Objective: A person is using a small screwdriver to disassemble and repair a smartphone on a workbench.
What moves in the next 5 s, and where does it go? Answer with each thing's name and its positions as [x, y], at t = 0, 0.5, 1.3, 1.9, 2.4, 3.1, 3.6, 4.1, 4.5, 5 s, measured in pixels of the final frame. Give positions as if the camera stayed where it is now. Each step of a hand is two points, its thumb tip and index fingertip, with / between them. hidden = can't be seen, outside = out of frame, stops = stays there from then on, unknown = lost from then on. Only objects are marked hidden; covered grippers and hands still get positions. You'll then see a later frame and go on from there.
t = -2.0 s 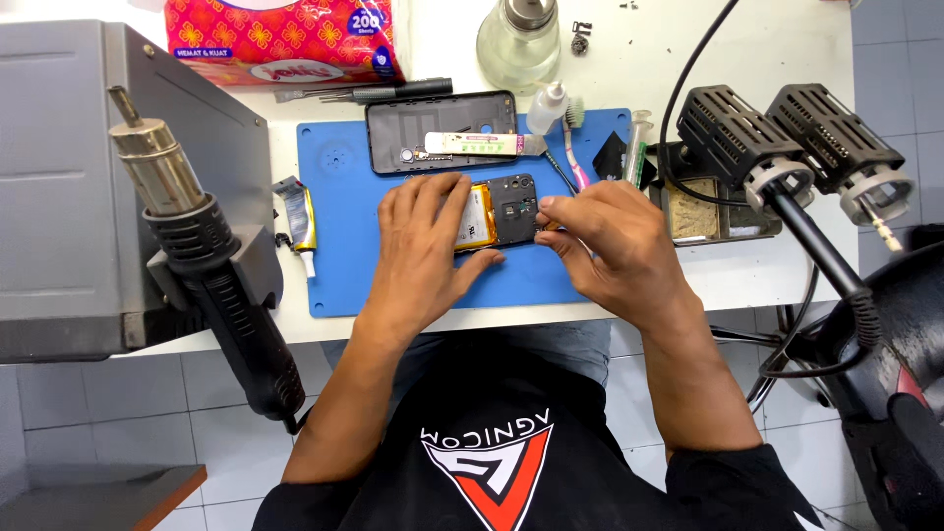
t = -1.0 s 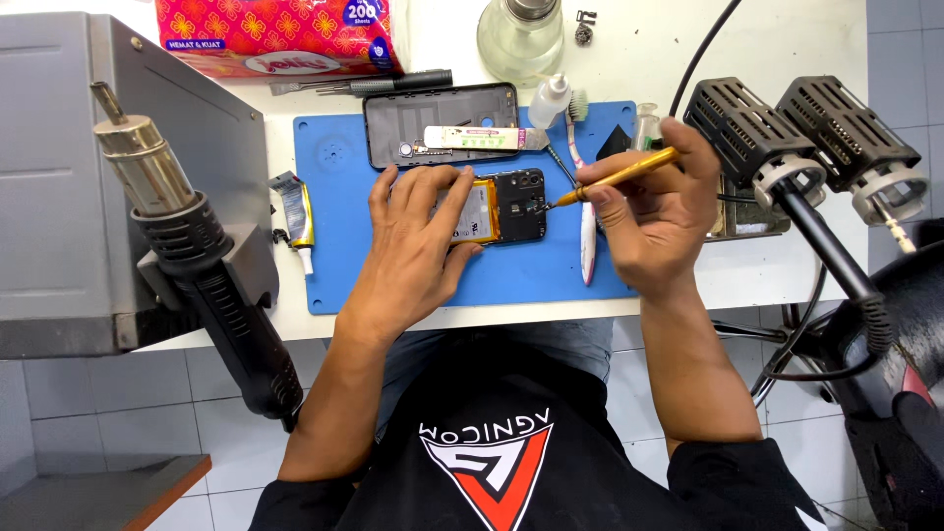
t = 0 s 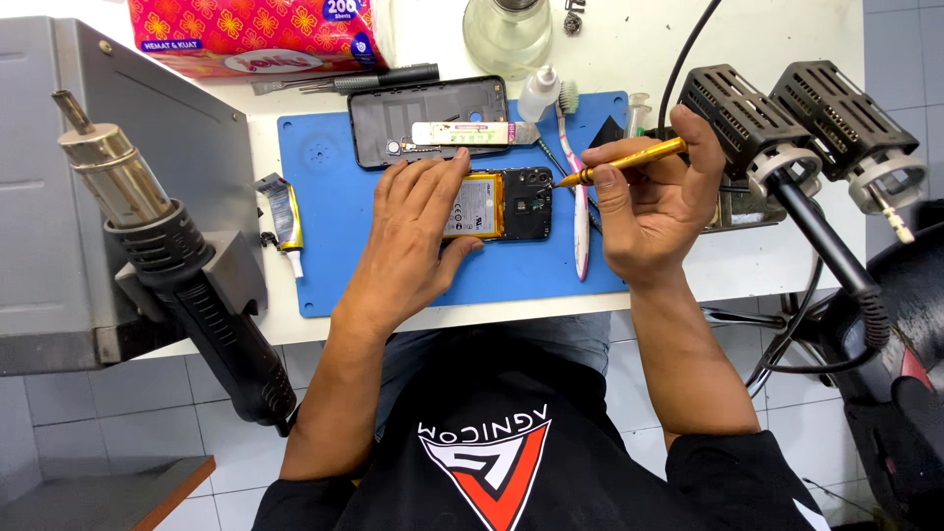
opened smartphone with exposed battery: [479, 204] [477, 206] [476, 210] [487, 212] [480, 208] [478, 225] [487, 206] [449, 209] [465, 200] [467, 206]
gold precision screwdriver: [621, 162] [618, 167] [616, 167] [605, 171] [604, 173] [485, 191] [503, 169] [541, 162] [559, 157] [618, 102]
left hand: [476, 242]/[467, 153] [477, 243]/[455, 146] [476, 252]/[456, 155] [488, 262]/[469, 162] [462, 246]/[476, 183] [478, 257]/[463, 171] [506, 269]/[420, 165] [403, 195]/[397, 158] [503, 231]/[433, 130] [498, 246]/[499, 170]
right hand: [604, 166]/[681, 109] [605, 168]/[679, 111] [603, 167]/[674, 111] [592, 170]/[658, 114] [590, 172]/[656, 113] [504, 202]/[470, 180] [488, 195]/[486, 188] [485, 196]/[491, 151] [507, 181]/[512, 152] [604, 114]/[579, 94]

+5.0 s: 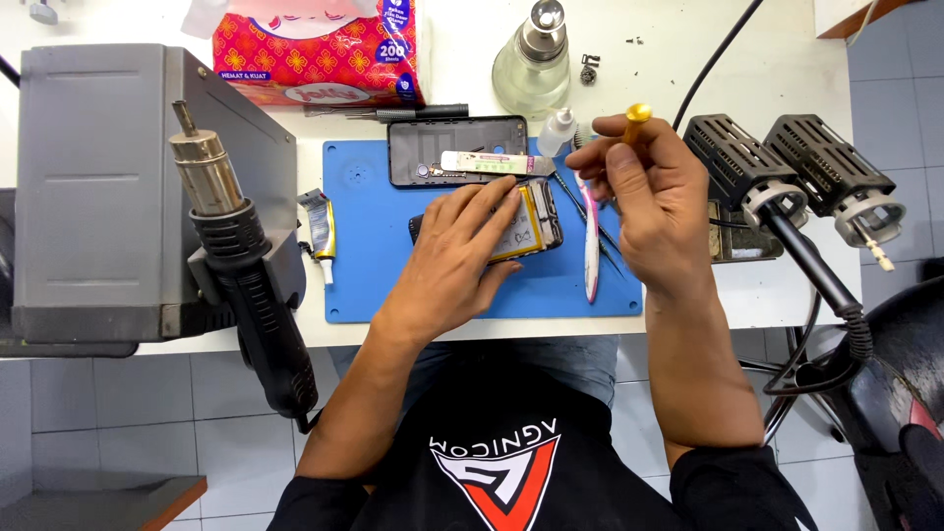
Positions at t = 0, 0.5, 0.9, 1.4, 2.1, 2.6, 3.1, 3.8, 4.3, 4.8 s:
opened smartphone with exposed battery: [488, 226] [475, 243] stops
gold precision screwdriver: [630, 136] [599, 166] [586, 170] [575, 176] [592, 177] [581, 189] [577, 197] [568, 204] [563, 211] [553, 227]
left hand: [515, 264]/[521, 193] [502, 274]/[516, 218] [502, 224]/[510, 212] [512, 217]/[515, 217] [472, 200]/[491, 219] [479, 205]/[495, 226] [480, 204]/[499, 226] [507, 267]/[496, 214] stops
right hand: [617, 146]/[596, 128] [593, 157]/[593, 133] [577, 161]/[589, 145] [563, 174]/[576, 156] [587, 179]/[645, 116] [576, 190]/[628, 143] [573, 197]/[625, 151] [551, 210]/[577, 154] [549, 220]/[563, 169] [538, 233]/[538, 205]

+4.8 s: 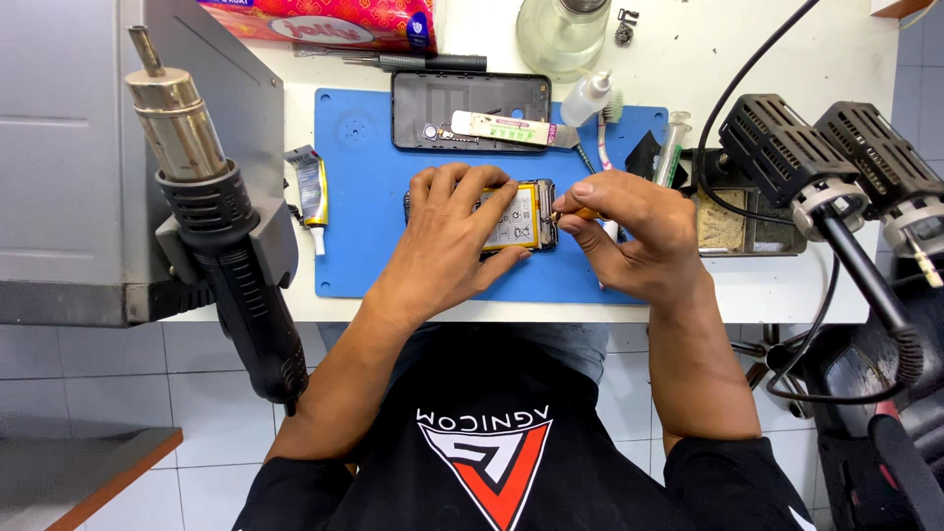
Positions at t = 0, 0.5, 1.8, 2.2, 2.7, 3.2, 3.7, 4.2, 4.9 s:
gold precision screwdriver: [581, 212] [580, 207] [564, 195] [567, 195] [567, 203] [579, 188] [567, 201] [564, 198] [568, 194]
right hand: [562, 216]/[570, 187] [567, 209]/[579, 174] [549, 202]/[553, 151] [531, 223]/[559, 154] [554, 215]/[544, 174] [569, 196]/[590, 134] [551, 211]/[561, 168] [541, 208]/[558, 162] [544, 207]/[561, 157]

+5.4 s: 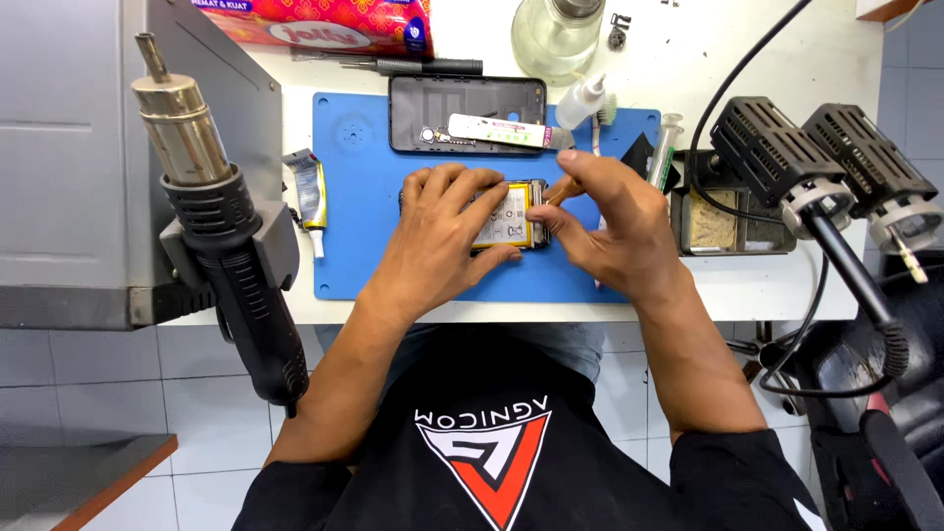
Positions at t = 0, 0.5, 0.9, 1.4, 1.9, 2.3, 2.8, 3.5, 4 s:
gold precision screwdriver: [561, 192] [563, 194] [557, 207] [572, 198] [567, 202] [562, 203] [567, 197] [550, 221] [557, 217]
left hand: [514, 249]/[506, 191] [514, 250]/[506, 192] [517, 250]/[507, 192] [492, 253]/[493, 195] [486, 252]/[476, 182] [486, 251]/[473, 173] [489, 250]/[488, 189] [488, 248]/[469, 158] [432, 210]/[419, 133]
right hand: [538, 206]/[558, 154] [533, 212]/[562, 158] [537, 215]/[548, 178] [546, 218]/[575, 160] [544, 213]/[559, 169] [543, 210]/[555, 172] [540, 213]/[572, 165] [542, 226]/[532, 209] [538, 223]/[547, 197]

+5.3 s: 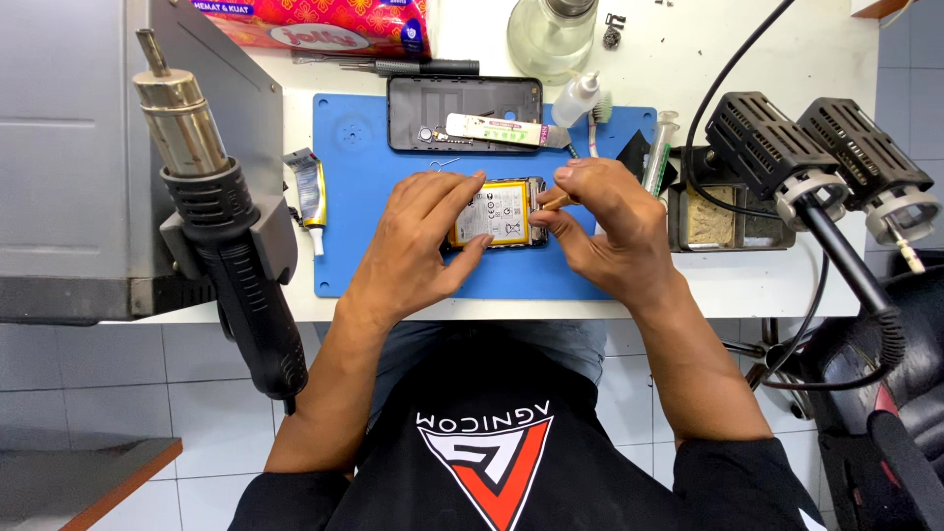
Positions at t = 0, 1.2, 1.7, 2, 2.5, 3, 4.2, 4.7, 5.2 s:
gold precision screwdriver: [558, 201] [590, 184] [610, 173] [621, 178] [620, 199] [617, 195] [601, 164] [594, 164] [580, 169]
left hand: [482, 236]/[485, 180] [527, 203]/[532, 202] [496, 183]/[509, 197] [494, 185]/[513, 199] [503, 186]/[520, 213] [507, 189]/[520, 214] [531, 253]/[530, 200] stops
right hand: [535, 212]/[552, 176] [567, 198]/[639, 135] [589, 182]/[670, 112] [599, 189]/[695, 124] [595, 210]/[699, 162] [594, 206]/[697, 160] [574, 173]/[636, 115] [571, 171]/[625, 117] [568, 179]/[592, 127]

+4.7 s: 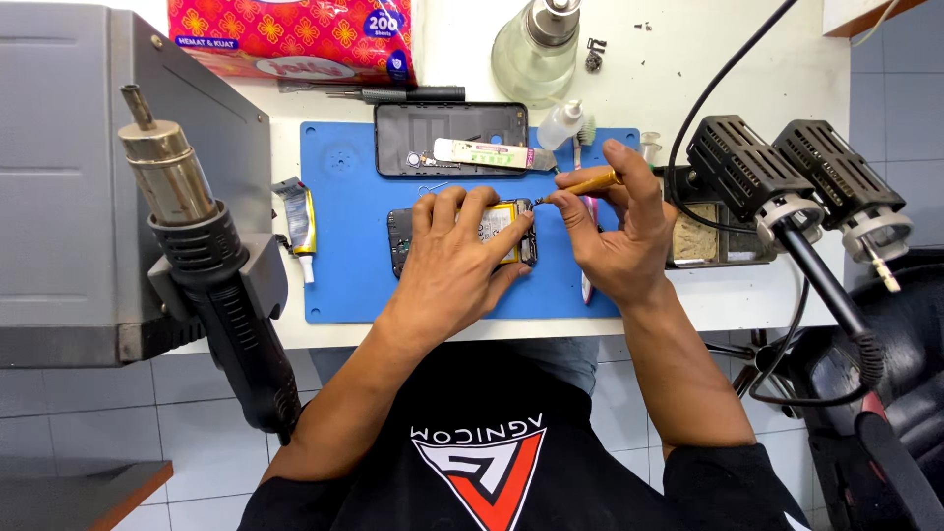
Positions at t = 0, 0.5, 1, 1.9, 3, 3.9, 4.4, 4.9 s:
gold precision screwdriver: [581, 187] [567, 193] [550, 184] [556, 181] [565, 179] [562, 175] [567, 169] [556, 185]
right hand: [559, 193]/[610, 143] [555, 202]/[577, 154] [540, 193]/[547, 144] [542, 198]/[552, 137] [545, 192]/[566, 140] [540, 194]/[567, 132] [547, 183]/[576, 118] [540, 196]/[558, 154]

